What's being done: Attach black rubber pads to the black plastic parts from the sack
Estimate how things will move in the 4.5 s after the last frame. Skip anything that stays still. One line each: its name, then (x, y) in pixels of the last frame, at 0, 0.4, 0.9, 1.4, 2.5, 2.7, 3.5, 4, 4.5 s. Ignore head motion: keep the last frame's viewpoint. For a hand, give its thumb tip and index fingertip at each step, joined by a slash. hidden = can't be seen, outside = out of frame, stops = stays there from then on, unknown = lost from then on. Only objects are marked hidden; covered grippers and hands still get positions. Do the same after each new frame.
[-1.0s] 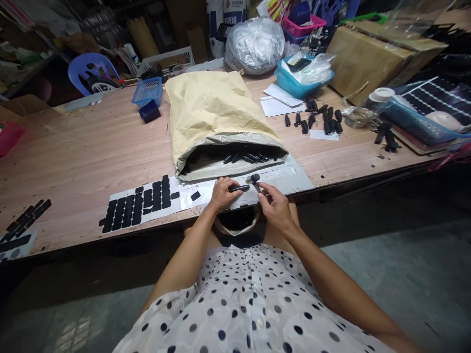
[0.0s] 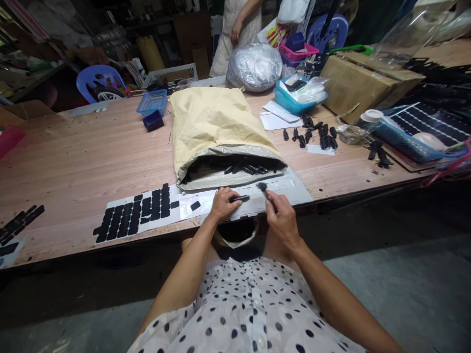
small hammer with black handle: (270, 200) (312, 178) (311, 177) (310, 178) (310, 177) (299, 184) (250, 205) (314, 180) (311, 174)
slim black plastic part: (239, 199) (239, 200) (243, 235) hidden hidden hidden hidden hidden hidden
left hand: (239, 202)/(240, 199) (239, 202)/(239, 199) (242, 237)/(243, 233) (227, 181)/(227, 181) (237, 205)/(235, 201) (236, 205)/(236, 201) (238, 203)/(238, 200) (236, 199)/(237, 201) (230, 195)/(230, 206)
right hand: (269, 201)/(262, 190) (311, 179)/(307, 173) (306, 178)/(306, 172) (305, 179)/(306, 172) (308, 179)/(306, 172) (292, 185)/(291, 177) (251, 207)/(242, 198) (309, 182)/(306, 172) (306, 174)/(306, 168)

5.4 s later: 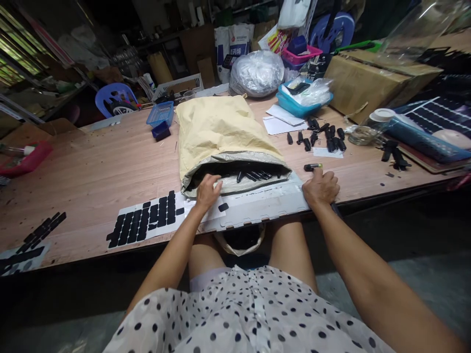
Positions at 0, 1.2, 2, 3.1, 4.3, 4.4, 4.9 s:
small hammer with black handle: (319, 178) (316, 177) (284, 194) (319, 179) stops
slim black plastic part: (240, 176) (240, 176) (240, 176) (240, 176) (240, 176) (237, 177) (241, 197)
left hand: (220, 184)/(223, 182) (237, 207)/(238, 203) (241, 208)/(242, 204) (244, 209)/(244, 205) (238, 188)/(237, 186) (239, 179)/(236, 179) (240, 201)/(238, 199)
right hand: (310, 178)/(313, 171) (310, 178)/(312, 171) (282, 193)/(278, 183) (315, 184)/(312, 173) (313, 180)/(313, 174) stops

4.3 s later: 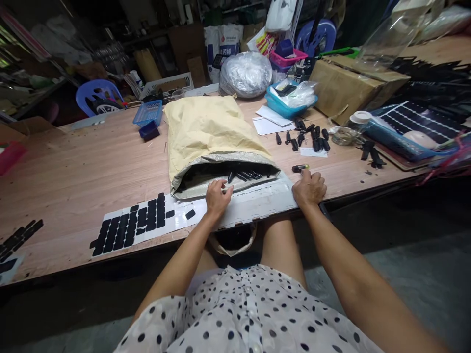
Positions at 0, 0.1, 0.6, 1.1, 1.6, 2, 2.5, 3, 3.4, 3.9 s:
small hammer with black handle: (307, 178) (306, 179) (307, 179) (308, 177) (285, 192) (245, 211) (261, 203) (315, 178) (312, 176) (310, 175)
slim black plastic part: (230, 176) (229, 178) (232, 198) (234, 206) (234, 206) (234, 205) (237, 206) (237, 207) (250, 240) hidden
left hand: (230, 189)/(228, 187) (230, 180)/(228, 179) (232, 202)/(229, 200) (233, 209)/(231, 204) (234, 209)/(234, 205) (236, 208)/(237, 205) (237, 209)/(237, 206) (238, 208)/(236, 207) (247, 239)/(247, 236) (212, 206)/(209, 198)
right hand: (301, 180)/(301, 173) (300, 180)/(300, 173) (301, 179)/(301, 173) (302, 179)/(302, 173) (280, 193)/(277, 184) (247, 213)/(236, 204) (262, 205)/(254, 195) (311, 182)/(310, 173) (307, 179)/(306, 172) (306, 179)/(305, 172)

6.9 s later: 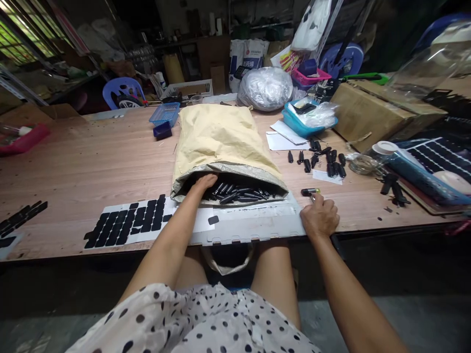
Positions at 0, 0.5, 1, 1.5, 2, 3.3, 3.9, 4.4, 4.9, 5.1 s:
small hammer with black handle: (316, 205) (318, 208) (321, 204) (320, 204) (320, 203) (321, 217) stops
yellow woven sack: (223, 153) (223, 153) (223, 153) (223, 153) (223, 153) (216, 147) (216, 150) (219, 151) (222, 153) (222, 155)
slim black plastic part: hidden (244, 235) (241, 239) (236, 244) (230, 250) hidden hidden hidden hidden hidden

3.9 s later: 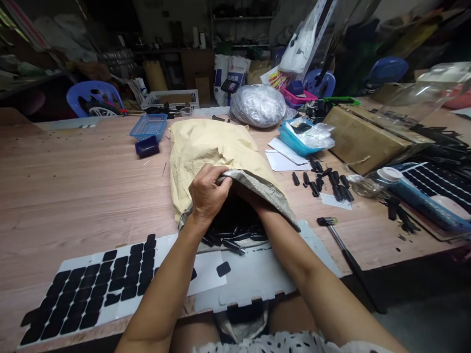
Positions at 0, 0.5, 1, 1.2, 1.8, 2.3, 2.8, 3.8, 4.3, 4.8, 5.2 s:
small hammer with black handle: (347, 256) (347, 256) (347, 256) (347, 256) (347, 256) (347, 256) (347, 256) (342, 244) (357, 288) (291, 310) (277, 310)
left hand: (223, 175)/(228, 169) (217, 210)/(218, 195) (191, 210)/(191, 200) (188, 204)/(193, 199) (190, 189)/(193, 195) (190, 199)/(189, 199) (189, 216)/(184, 205) (236, 266)/(238, 260) (238, 264)/(236, 259) (240, 264)/(239, 258) (244, 263)/(242, 254)

